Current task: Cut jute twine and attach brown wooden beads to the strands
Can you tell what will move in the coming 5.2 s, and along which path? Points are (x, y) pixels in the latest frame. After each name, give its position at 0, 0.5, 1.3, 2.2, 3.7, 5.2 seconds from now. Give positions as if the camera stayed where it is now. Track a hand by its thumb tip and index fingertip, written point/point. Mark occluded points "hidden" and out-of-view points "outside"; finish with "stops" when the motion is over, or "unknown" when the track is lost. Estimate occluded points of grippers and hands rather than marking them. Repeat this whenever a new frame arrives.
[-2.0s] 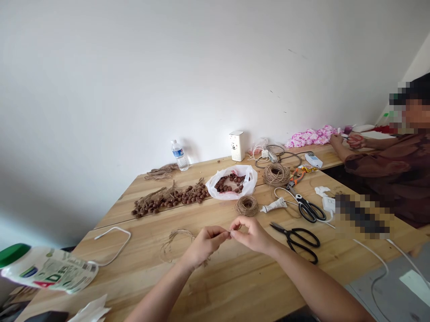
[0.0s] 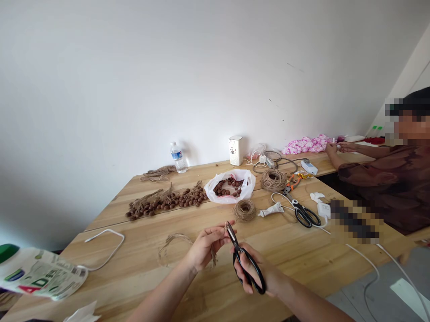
all-black scissors: (243, 259) (246, 259) (304, 245) stops
bundle of cut jute strands: (179, 241) (181, 242) (197, 252) (201, 246) (201, 241) (154, 238)
left hand: (227, 232)/(229, 235) (227, 233)/(228, 236) (204, 216)/(205, 216) (208, 214)/(211, 215) (199, 217)/(202, 219) (155, 213)/(151, 217)
right hand: (241, 252)/(231, 254) (241, 251)/(233, 256) (259, 225)/(253, 218) (210, 219)/(214, 222) (204, 228)/(197, 232) (221, 223)/(222, 230)

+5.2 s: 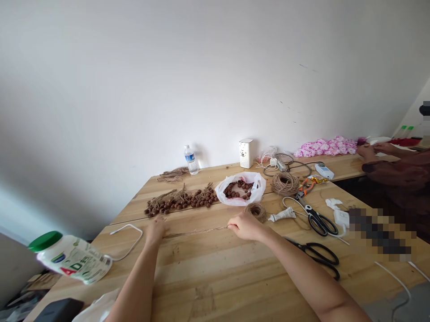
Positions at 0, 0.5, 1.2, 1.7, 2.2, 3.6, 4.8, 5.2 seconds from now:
all-black scissors: (314, 253) (314, 253) (314, 253) (308, 251) (296, 266) (254, 273) (304, 257) (304, 257)
small jute twine spool: (256, 211) (256, 211) (256, 211) (256, 211) (256, 211) (256, 211) (256, 218) (281, 182)
left hand: (169, 213)/(165, 215) (232, 235)/(237, 226) (231, 230)/(231, 236) (229, 235)/(234, 239) (234, 237)/(239, 230) (238, 239)/(238, 216) (226, 230)/(226, 228) (227, 232)/(228, 229)
right hand: (230, 226)/(232, 233) (230, 232)/(228, 234) (247, 220)/(248, 227) (307, 252)/(300, 245) (300, 267)/(291, 252) (247, 259)/(245, 266) (264, 226)/(254, 214) (291, 182)/(294, 172)

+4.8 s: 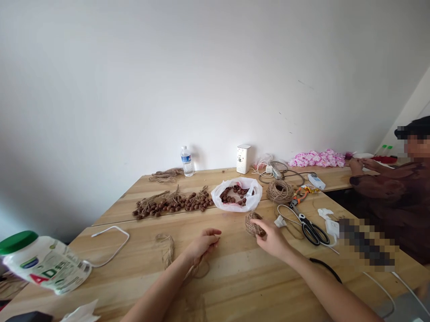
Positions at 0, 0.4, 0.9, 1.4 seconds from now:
small jute twine spool: (253, 224) (279, 189) (266, 191) (261, 193)
white glue tube: (279, 222) (279, 222) (279, 222) (275, 231)
right hand: (260, 231)/(250, 219) (289, 189)/(291, 179) (263, 200)/(256, 194) (278, 234)/(269, 233)

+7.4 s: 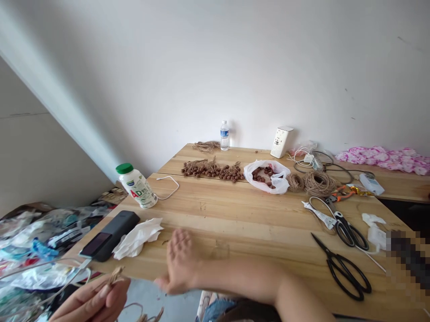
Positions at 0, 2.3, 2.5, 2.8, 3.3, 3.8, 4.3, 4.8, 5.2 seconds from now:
bundle of cut jute strands: hidden hidden hidden hidden (214, 231) (252, 207) (255, 204) (259, 214) (258, 227)

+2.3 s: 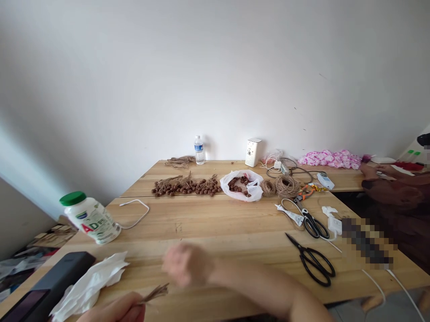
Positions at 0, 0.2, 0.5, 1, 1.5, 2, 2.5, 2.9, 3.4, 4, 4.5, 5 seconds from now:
bundle of cut jute strands: hidden hidden hidden (183, 249) (227, 217) (231, 214) (237, 223) (238, 236) (238, 234) (237, 234) (236, 234) (229, 232)
white glue tube: (292, 215) (292, 215) (292, 215) (292, 215) (292, 215) (292, 215) (292, 215) (292, 215) (286, 208) (297, 204) (298, 207) (298, 209)

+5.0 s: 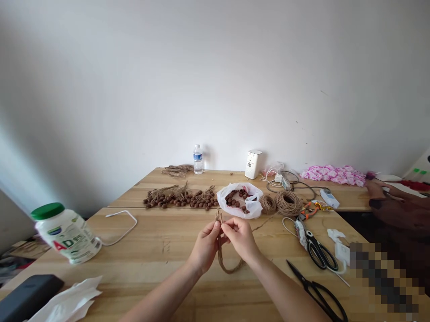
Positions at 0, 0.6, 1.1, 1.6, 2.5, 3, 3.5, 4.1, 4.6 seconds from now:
bundle of cut jute strands: (222, 259) (225, 262) (217, 249) (213, 234) (250, 260) (237, 226) (233, 247) (225, 260) (220, 259)
left hand: (223, 222)/(227, 225) (226, 228)/(232, 226) (209, 213)/(208, 218) (198, 207)/(197, 212) (237, 250)/(241, 256) (228, 230)/(228, 236) (231, 232)/(233, 236) (233, 235)/(233, 246) (231, 233)/(230, 240)
right hand: (220, 223)/(222, 228) (225, 227)/(228, 231) (215, 236)/(215, 241) (216, 240)/(214, 247) (233, 244)/(238, 257) (237, 234)/(235, 235) (229, 222)/(229, 233) (230, 220)/(230, 231) (236, 218)/(236, 222)

